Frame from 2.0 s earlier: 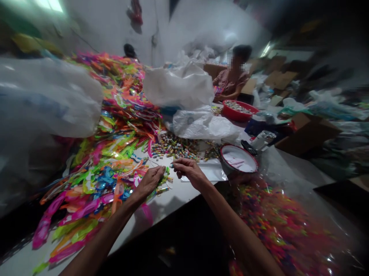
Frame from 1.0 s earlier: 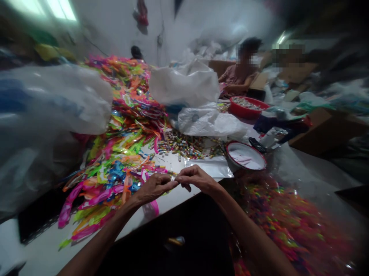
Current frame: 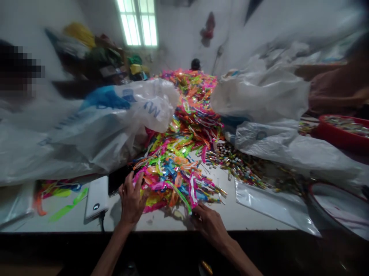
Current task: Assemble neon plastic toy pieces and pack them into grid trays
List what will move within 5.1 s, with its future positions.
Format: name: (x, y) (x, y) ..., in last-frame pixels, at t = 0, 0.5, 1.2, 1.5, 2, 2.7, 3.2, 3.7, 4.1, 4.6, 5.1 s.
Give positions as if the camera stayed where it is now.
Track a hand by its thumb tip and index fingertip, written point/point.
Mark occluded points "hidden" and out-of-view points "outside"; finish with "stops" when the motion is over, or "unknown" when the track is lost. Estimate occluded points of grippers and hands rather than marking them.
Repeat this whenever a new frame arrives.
green plastic toy piece: (183, 200) (195, 179) (209, 154) (175, 180) (167, 166) (178, 176) (180, 170) (158, 174) (141, 185) stops
heap of neon toy pieces: (168, 180) (176, 155) stops
black grid tray: (118, 179) (118, 179) (118, 179) (137, 178) (130, 179) (140, 190) (159, 202) stops
orange plastic toy piece: hidden hidden hidden hidden hidden hidden hidden hidden (172, 169) (172, 174) (167, 177)
left hand: (152, 189)/(148, 175) (174, 170)/(166, 157) (157, 172)/(152, 161) (131, 179)/(126, 172) (130, 177)/(123, 169) (138, 176)/(137, 174) (159, 210)/(154, 190) (157, 210)/(152, 189) (157, 203)/(153, 191) (155, 193)/(154, 190) (154, 193)/(155, 189)
right hand: (194, 214)/(191, 213) (200, 173)/(199, 171) (205, 173)/(207, 178) (183, 194)/(181, 192) (176, 176)/(174, 173) (178, 190)/(180, 194) (171, 188)/(172, 188) (155, 192)/(157, 194) (163, 187)/(161, 183) (179, 184)/(178, 183) (158, 192)/(157, 192)

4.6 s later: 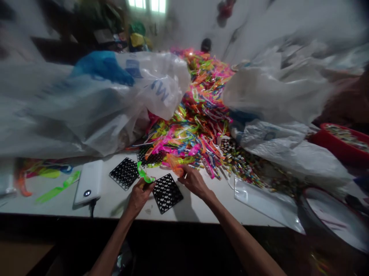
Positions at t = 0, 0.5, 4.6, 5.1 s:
blue plastic toy piece: hidden hidden (190, 174) (174, 170)
right hand: (182, 177)/(180, 177) (159, 184)/(158, 184) (191, 194)/(193, 193) (168, 191)/(164, 184)

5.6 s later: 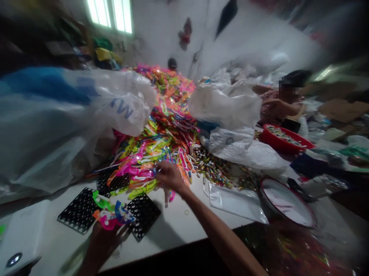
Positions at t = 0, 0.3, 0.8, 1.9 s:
green plastic toy piece: hidden (102, 202) (97, 200) (101, 195)
orange plastic toy piece: hidden (99, 218) (92, 215) (96, 209)
pink plastic toy piece: hidden (108, 222) (103, 221) (104, 216)
blue plastic toy piece: (130, 205) (121, 213) (117, 210) (117, 209)
blue plastic toy piece: hidden (167, 165) (159, 184) (125, 217)
right hand: (157, 178)/(153, 174) (172, 169)/(178, 170) (170, 203)/(170, 197) (178, 176)/(173, 173)

